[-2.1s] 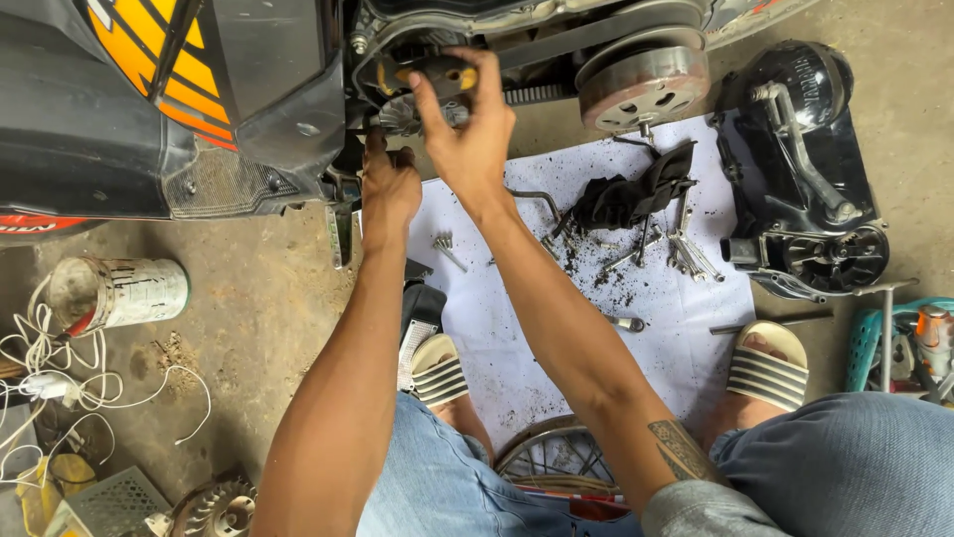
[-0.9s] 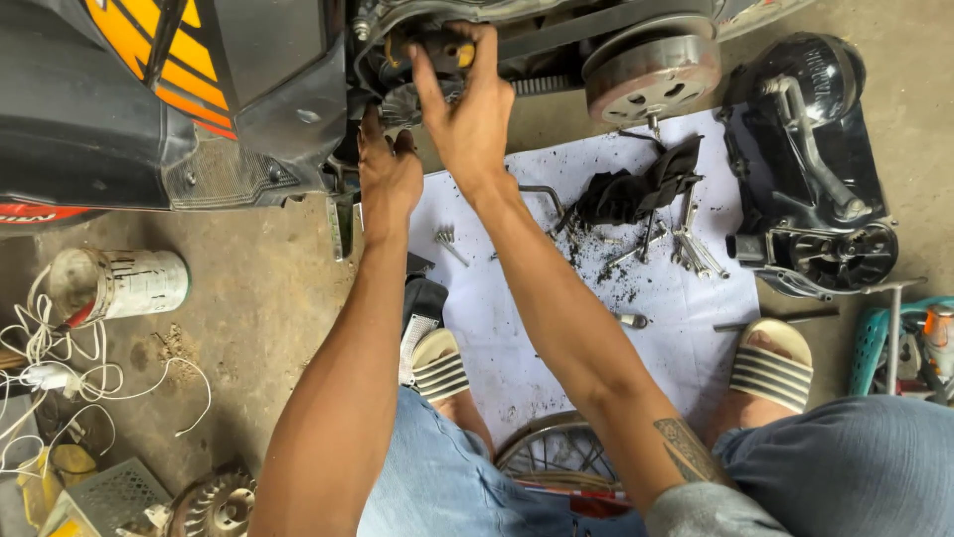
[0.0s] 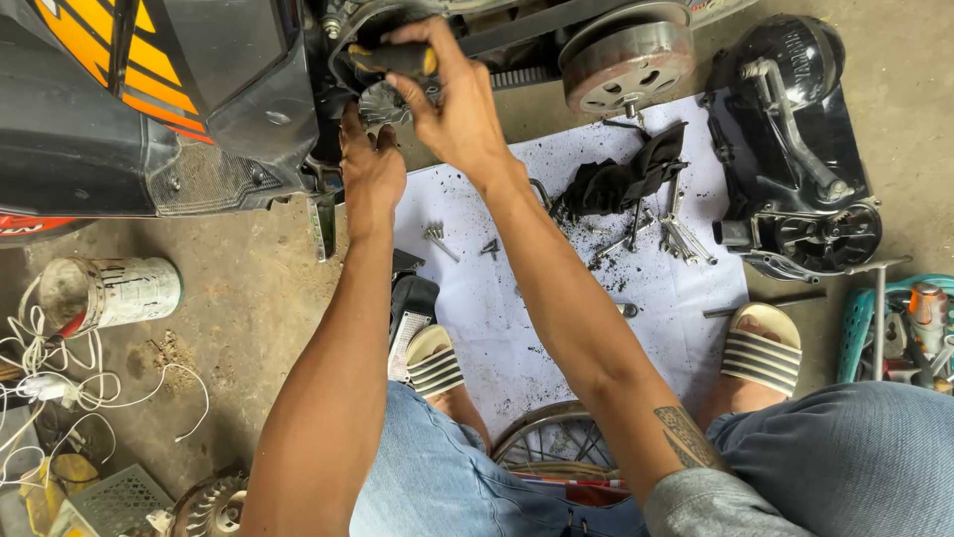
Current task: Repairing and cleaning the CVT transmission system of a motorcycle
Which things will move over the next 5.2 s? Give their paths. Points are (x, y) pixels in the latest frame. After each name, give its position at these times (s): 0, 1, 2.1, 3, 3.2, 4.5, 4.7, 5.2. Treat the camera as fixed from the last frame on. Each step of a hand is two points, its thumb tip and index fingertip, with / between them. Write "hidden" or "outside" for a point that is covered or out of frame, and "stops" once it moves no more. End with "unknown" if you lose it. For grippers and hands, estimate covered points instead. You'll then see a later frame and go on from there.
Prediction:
scraper with black and yellow handle: (385, 58) (440, 28) (370, 66) (373, 39) (375, 37) (358, 41) (363, 55) (366, 46)
left hand: (381, 133)/(349, 103) (400, 117)/(374, 106) (408, 118)/(398, 105) (452, 94)/(432, 107) (447, 102)/(416, 92) (435, 110)/(400, 76) (443, 101)/(411, 84) (450, 91)/(428, 81)
right hand: (386, 80)/(394, 34) (455, 51)/outside (385, 81)/(351, 50) (400, 54)/(372, 13) (405, 54)/(366, 15) (384, 53)/(338, 20) (391, 66)/(342, 37) (386, 55)/(341, 30)

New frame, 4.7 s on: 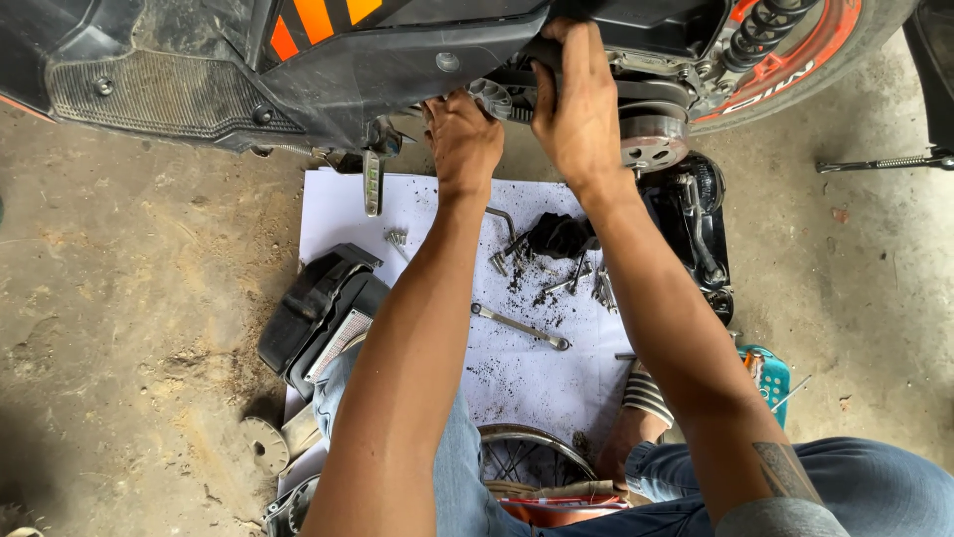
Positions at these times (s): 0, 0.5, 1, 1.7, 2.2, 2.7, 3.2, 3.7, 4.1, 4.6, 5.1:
scraper with black and yellow handle: (543, 51) (547, 46) (531, 58) hidden hidden (536, 49) (546, 57) (578, 197) (508, 245) (614, 227) (688, 169)
left hand: (488, 123)/(461, 99) (489, 120)/(469, 105) (493, 121)/(478, 112) (491, 120)/(470, 103) (486, 125)/(456, 90) (454, 126)/(432, 87) (444, 115)/(421, 70) (490, 123)/(479, 132) (515, 229)/(478, 238) (579, 192)/(563, 168) (666, 136)/(642, 115)
right hand: (547, 70)/(550, 30) (546, 61)/(550, 25) (536, 63)/(534, 46) (519, 66)/(509, 19) (523, 67)/(515, 15) (527, 65)/(549, 21) (531, 64)/(555, 27) (579, 242)/(591, 235) (520, 266)/(512, 254) (604, 250)/(590, 235) (677, 177)/(684, 153)

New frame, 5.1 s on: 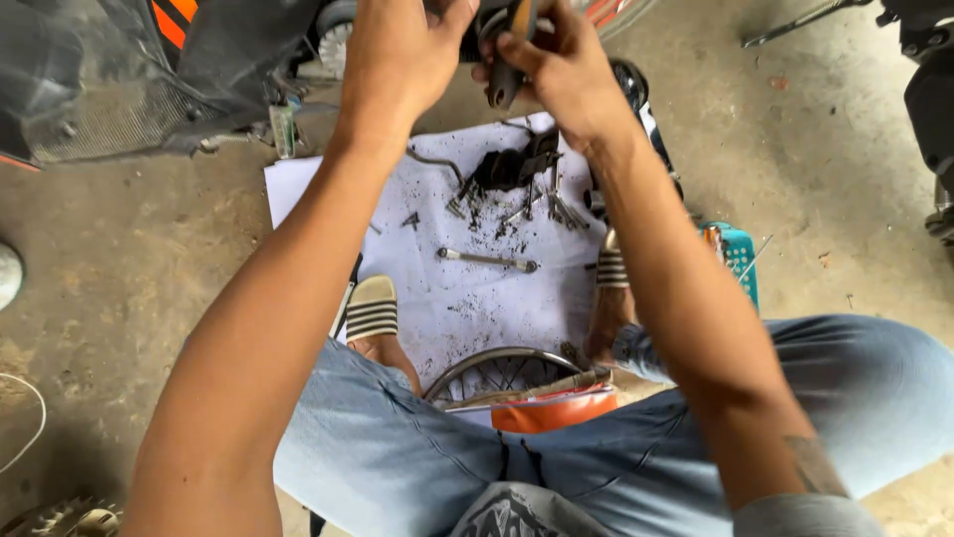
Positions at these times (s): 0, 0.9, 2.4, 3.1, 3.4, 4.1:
scraper with black and yellow handle: (516, 33) outside (311, 11) (313, 4) stops
left hand: (468, 2)/outside (368, 21)/(361, 22) (295, 9)/(311, 34) (292, 16)/(307, 35) (290, 14)/(306, 35) (291, 19)/(299, 42)
right hand: (507, 43)/(508, 18) (404, 30)/(397, 40) (289, 21)/(294, 25) (298, 22)/(300, 32) (302, 19)/(305, 32) (307, 24)/(303, 41)

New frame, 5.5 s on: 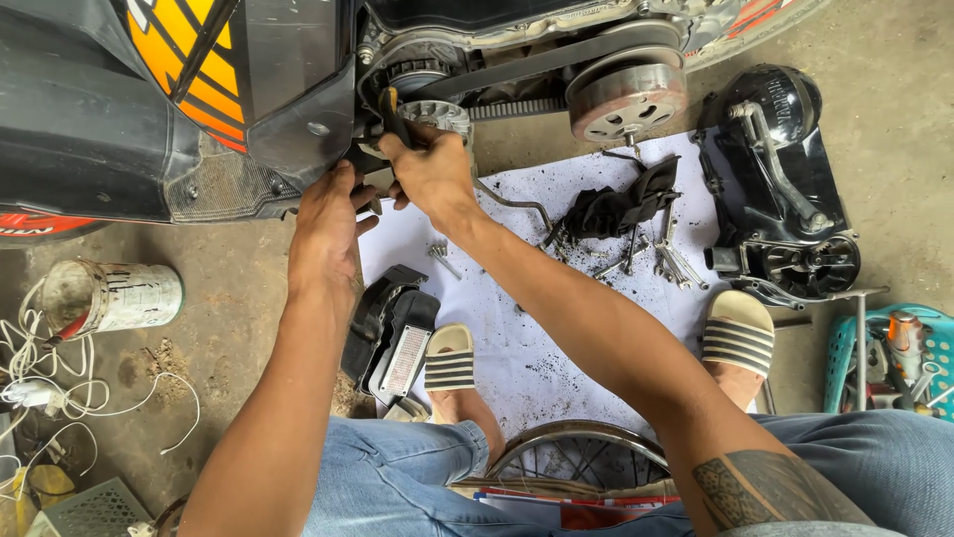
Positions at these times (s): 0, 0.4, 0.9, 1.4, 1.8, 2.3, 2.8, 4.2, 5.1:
scraper with black and yellow handle: (391, 113) (390, 116) (405, 110) (409, 101) (395, 113) (385, 116) stops
left hand: (342, 158)/(344, 168) (350, 156)/(351, 166) (348, 156)/(351, 166) (349, 150)/(349, 157) (367, 128)/(365, 127) (375, 130)/(361, 130) (377, 127)/(367, 130) (368, 132)/(391, 154) (373, 133)/(370, 147)
right hand: (386, 143)/(387, 149) (381, 146)/(386, 162) (396, 145)/(396, 152) (402, 138)/(403, 138) (386, 141)/(398, 129) (369, 137)/(388, 118) (369, 137)/(392, 114) (380, 146)/(389, 137) (384, 138)/(404, 132)

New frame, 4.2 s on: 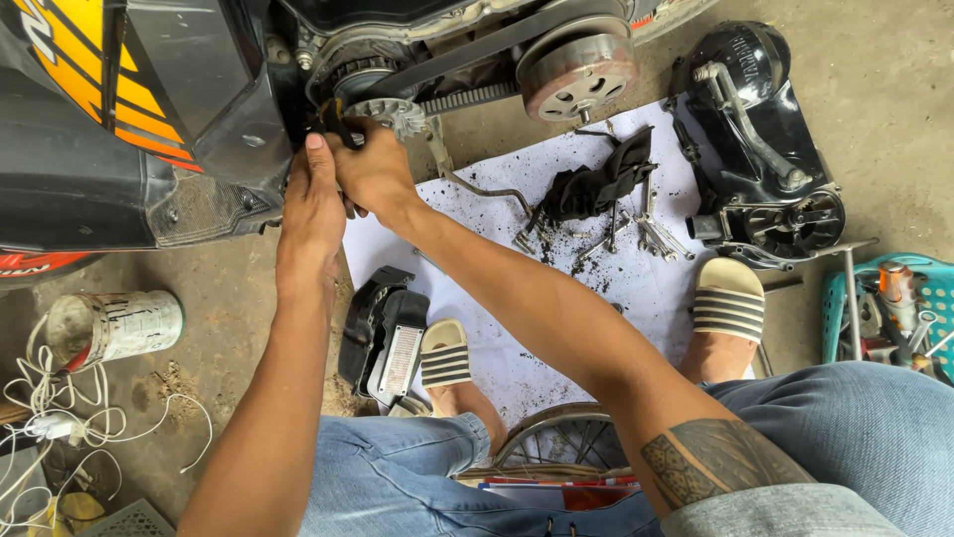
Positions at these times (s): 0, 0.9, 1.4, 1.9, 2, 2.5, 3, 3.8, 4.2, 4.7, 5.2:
scraper with black and yellow handle: (335, 118) (342, 117) (374, 83) (326, 62) (320, 70) (352, 69) (333, 57) (352, 56) (352, 67) (352, 59) (332, 71)
left hand: (310, 129)/(345, 150) (317, 129)/(325, 145) (365, 147)/(343, 123) (367, 139)/(341, 117) (368, 137)/(342, 117) (367, 135)/(337, 113) (370, 128)/(342, 111) (371, 130)/(348, 112) (371, 129)/(342, 110) stops
right hand: (330, 143)/(343, 134) (337, 135)/(359, 127) (419, 108)/(394, 65) (340, 81)/(324, 26) (334, 86)/(315, 33) (364, 81)/(367, 52) (335, 63)/(320, 44) (370, 65)/(341, 42) (376, 81)/(360, 63) (379, 76)/(366, 48) (360, 86)/(334, 55)

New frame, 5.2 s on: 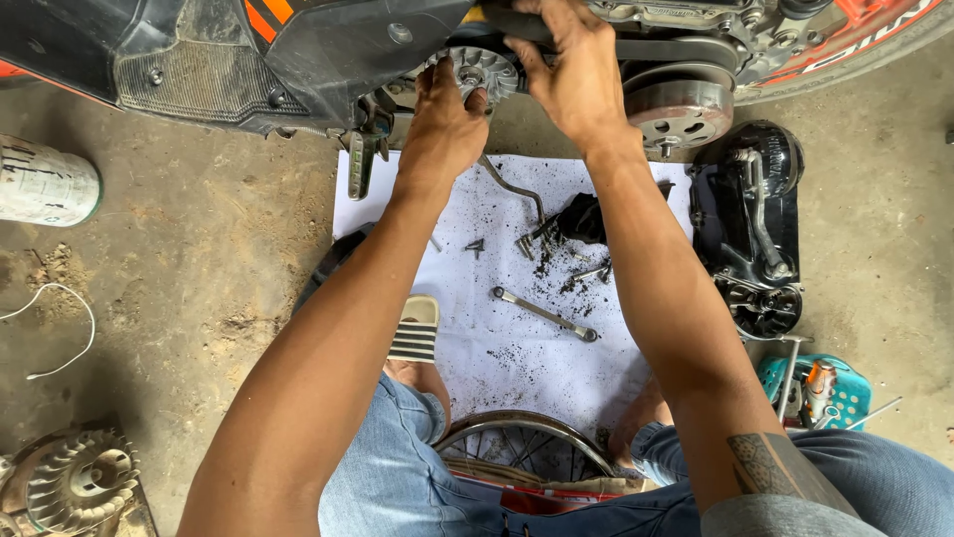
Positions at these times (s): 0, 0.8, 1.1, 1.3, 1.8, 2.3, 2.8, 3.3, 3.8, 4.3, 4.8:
scraper with black and yellow handle: (504, 19) (476, 37) (483, 40) (488, 43) (501, 49) (514, 56) (570, 38) (532, 24) (562, 40) (584, 39) hidden
left hand: (480, 91)/(444, 58) (479, 91)/(446, 64) (463, 102)/(444, 76) (454, 109)/(433, 70) (467, 108)/(447, 87) (463, 105)/(440, 85) (494, 91)/(469, 65) (523, 102)/(522, 86) (556, 96)/(548, 102) (553, 65)/(552, 48) (549, 72)/(547, 38)
right hand: (517, 46)/(519, 6) (491, 49)/(470, 19) (491, 53)/(461, 28) (477, 50)/(452, 25) (485, 58)/(462, 34) (525, 80)/(546, 69) (566, 62)/(600, 10) (527, 38)/(545, 12) (552, 46)/(562, 21) (574, 56)/(585, 21) (590, 56)/(600, 46)

